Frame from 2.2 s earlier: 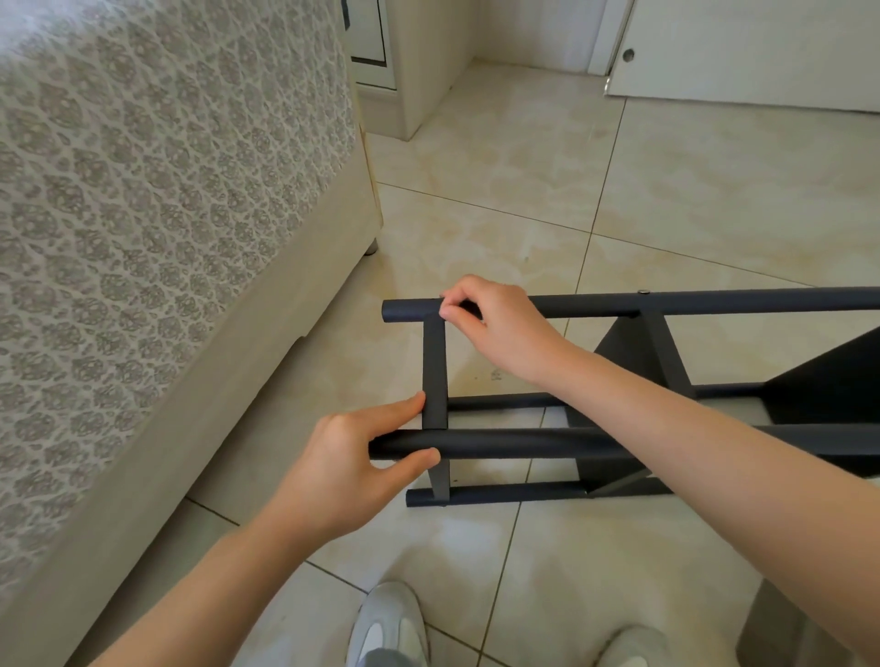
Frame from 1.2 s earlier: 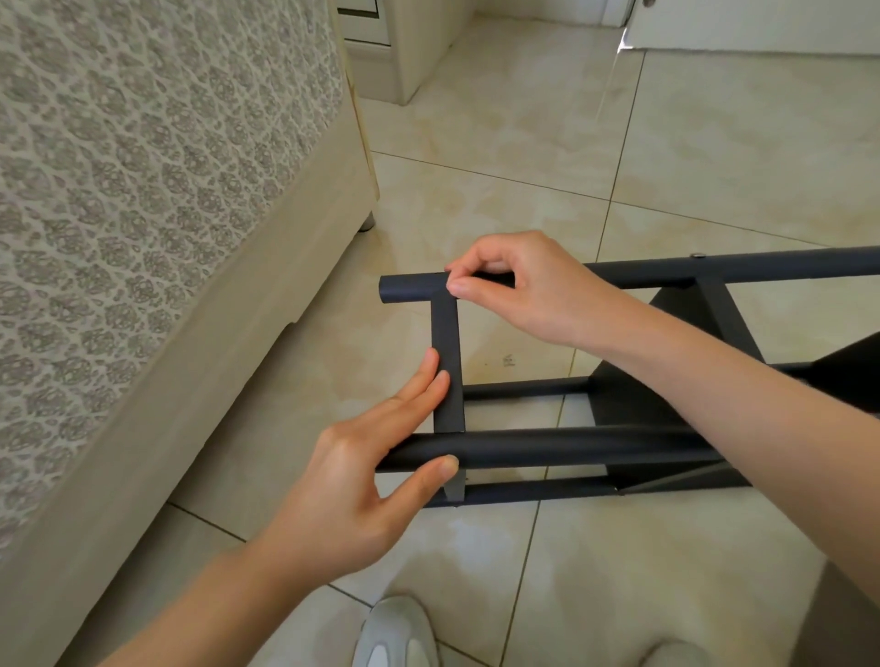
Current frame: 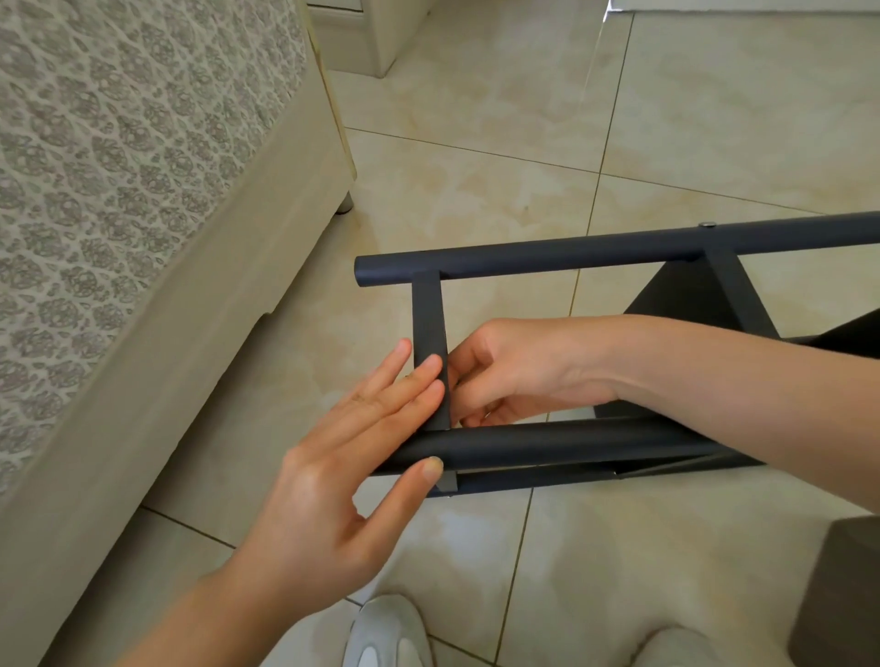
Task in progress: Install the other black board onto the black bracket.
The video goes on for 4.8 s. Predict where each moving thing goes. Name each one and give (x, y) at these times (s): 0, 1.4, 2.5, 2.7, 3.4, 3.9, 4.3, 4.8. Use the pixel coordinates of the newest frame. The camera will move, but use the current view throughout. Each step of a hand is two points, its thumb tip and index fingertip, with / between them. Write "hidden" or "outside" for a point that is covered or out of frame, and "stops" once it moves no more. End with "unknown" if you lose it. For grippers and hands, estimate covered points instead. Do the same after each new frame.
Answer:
black three-tier shelf rack: (681, 392) (670, 391) (663, 386) (661, 387) (661, 384) stops
left hand: (433, 454)/(437, 379) (440, 435)/(450, 377) (442, 424)/(444, 376) stops
right hand: (447, 417)/(437, 422) (440, 417)/(439, 434) (443, 421)/(444, 433) (438, 420)/(443, 439) (441, 424)/(445, 437) stops

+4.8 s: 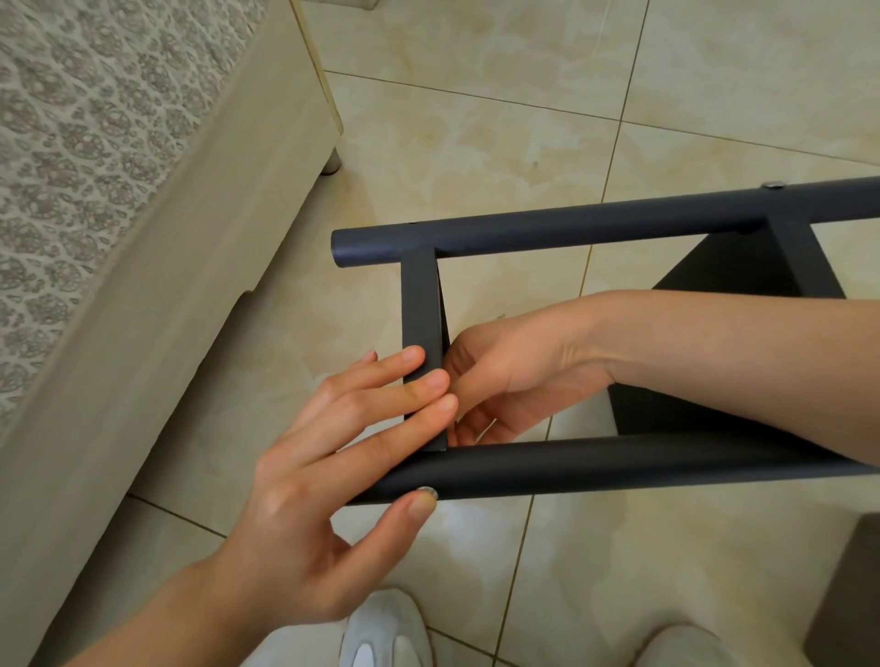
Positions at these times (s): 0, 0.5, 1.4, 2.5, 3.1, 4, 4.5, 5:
black three-tier shelf rack: (712, 410) (706, 408) (705, 409) (722, 418) (791, 397) (854, 383) hidden hidden
left hand: (430, 452)/(438, 388) (428, 453)/(433, 386) (430, 455)/(435, 388) (428, 469)/(436, 386) (444, 493)/(366, 389) (380, 306)/(423, 304) unknown
right hand: (429, 431)/(429, 447) (431, 433)/(437, 448) (432, 432)/(435, 450) (444, 416)/(441, 449) (514, 473)/(471, 424) (755, 353)/(662, 309) unknown

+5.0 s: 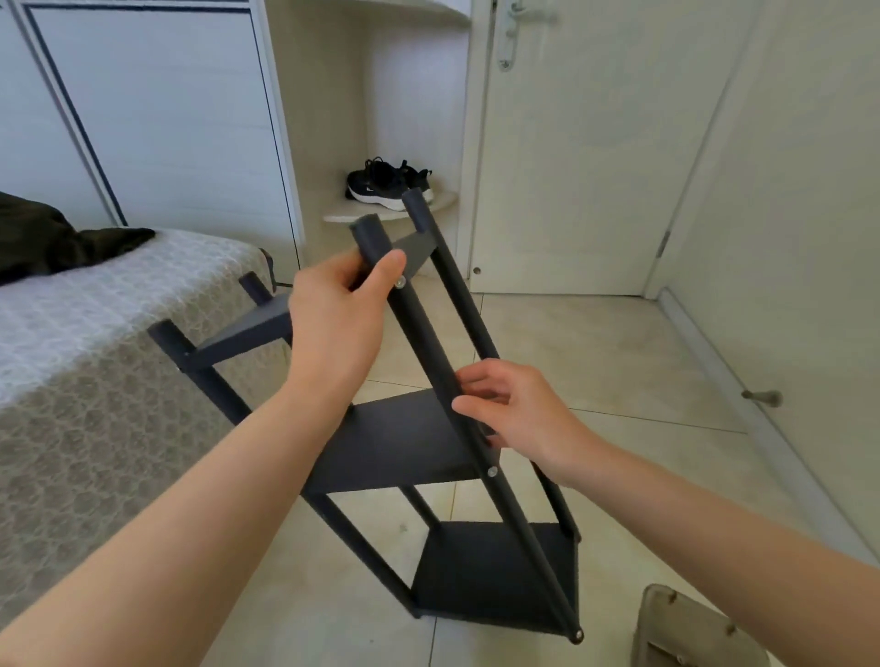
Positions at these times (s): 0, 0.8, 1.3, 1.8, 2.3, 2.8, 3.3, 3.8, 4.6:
black three-tier shelf rack: (399, 440) (502, 589) (510, 585) (530, 574) (559, 551) (533, 555) (539, 570) (560, 564) (569, 562)
left hand: (394, 248)/(401, 274) (539, 401)/(541, 361) (546, 444)/(576, 418) (543, 452)/(558, 405) (464, 400)/(485, 350) (406, 389)/(411, 349) (538, 447)/(529, 457) (567, 424)/(560, 439) (566, 425)/(563, 442)
right hand: (452, 397)/(446, 378) (537, 517)/(540, 479) (623, 439)/(622, 397) (637, 444)/(642, 424) (635, 506)/(655, 479) (574, 523)/(594, 500) (579, 521)/(591, 500) (602, 502)/(610, 513) (599, 495)/(597, 493)

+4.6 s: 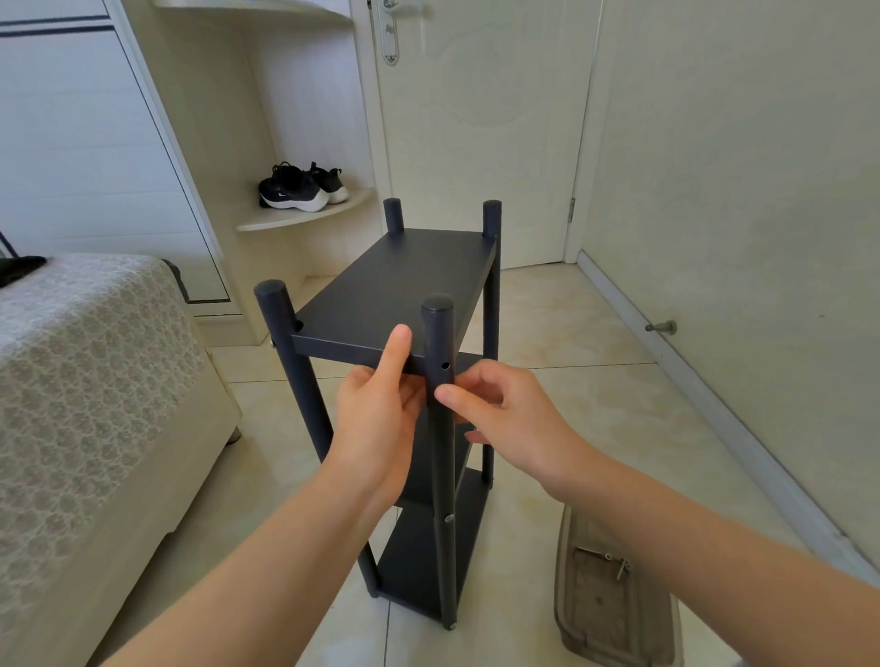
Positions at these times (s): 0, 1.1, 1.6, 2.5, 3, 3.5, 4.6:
black three-tier shelf rack: (424, 443) (427, 436) (431, 440) (454, 461) (464, 445) (476, 441) (449, 444)
translucent gray plastic bin: (615, 589) (615, 589) (613, 584) (568, 660) (568, 660) (568, 660) (566, 622)
left hand: (402, 333)/(414, 353) (430, 357)/(431, 348) (430, 352)/(432, 346) (469, 362)/(473, 349) (492, 367)/(488, 337) (500, 368)/(492, 341) (478, 370)/(497, 373)
right hand: (437, 383)/(443, 386) (555, 569)/(567, 586) (571, 631)/(581, 645) (553, 640)/(558, 645) (553, 623)/(556, 606) (565, 617)/(559, 605) (539, 539)/(551, 541)

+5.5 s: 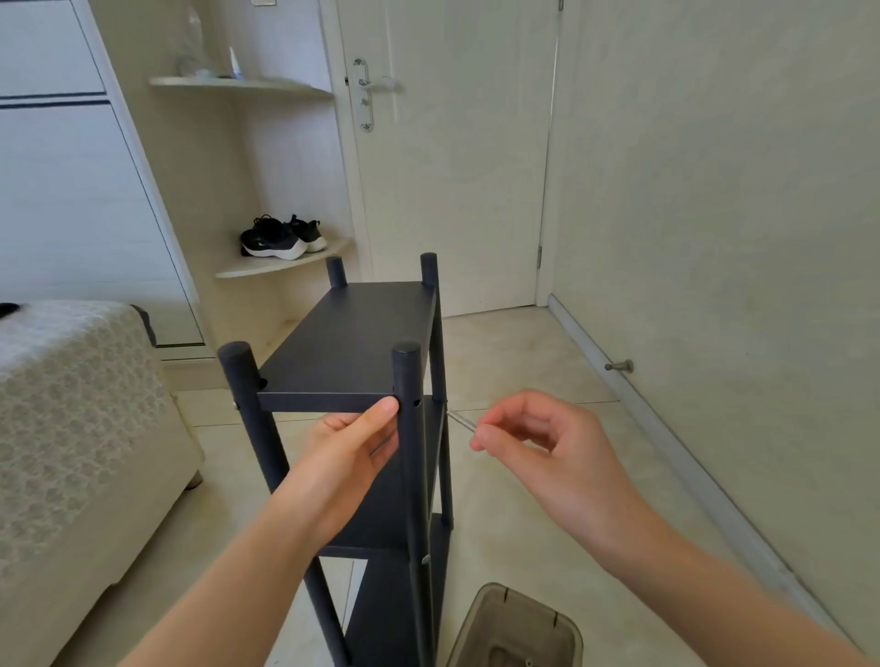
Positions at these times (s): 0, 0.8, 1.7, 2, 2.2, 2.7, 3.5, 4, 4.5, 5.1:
long silver bolt: (463, 422) (437, 420) (434, 421) (432, 420) (433, 420) (430, 418) (429, 415) (424, 412) stops
right hand: (476, 432)/(475, 433) (449, 431)/(445, 426) (443, 430)/(439, 429) (443, 431)/(438, 428) (441, 428)/(436, 426) (437, 426)/(433, 421) (434, 423)/(428, 419) (427, 416)/(420, 413) (427, 418)/(420, 411) (417, 416)/(428, 415)

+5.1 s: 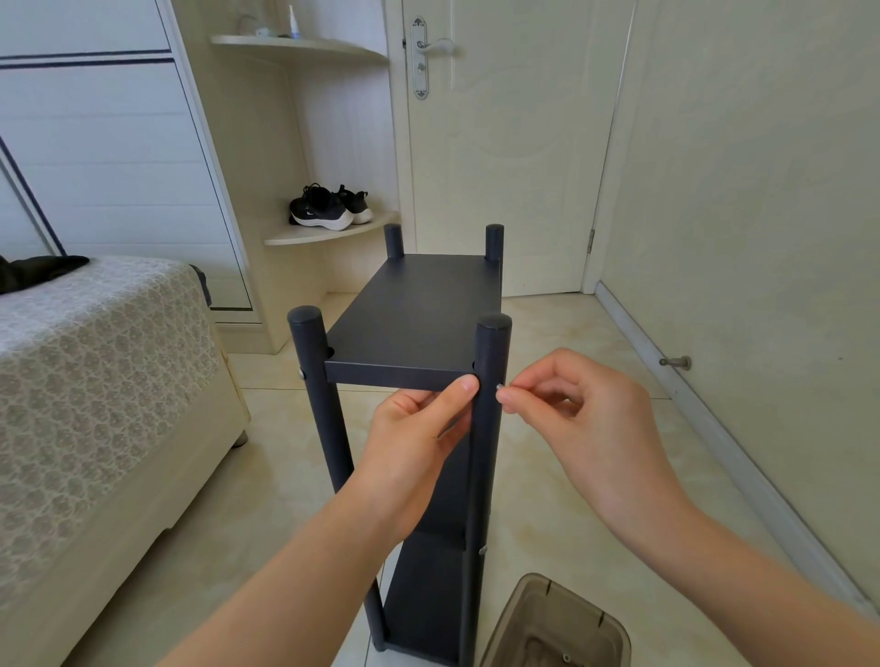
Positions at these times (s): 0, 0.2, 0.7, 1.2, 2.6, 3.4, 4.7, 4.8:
left hand: (466, 378)/(486, 386) (465, 377)/(485, 384) (464, 375)/(483, 377) (464, 376)/(486, 376) (492, 394)/(463, 351) (493, 378)/(472, 342) (490, 376)/(469, 350) (490, 376)/(466, 349)
right hand: (496, 394)/(510, 394) (497, 396)/(507, 397) (503, 393)/(500, 390) (502, 391)/(503, 395) (493, 385)/(489, 372) (476, 342)/(455, 356) (545, 634)/(547, 647) (547, 638)/(553, 657)

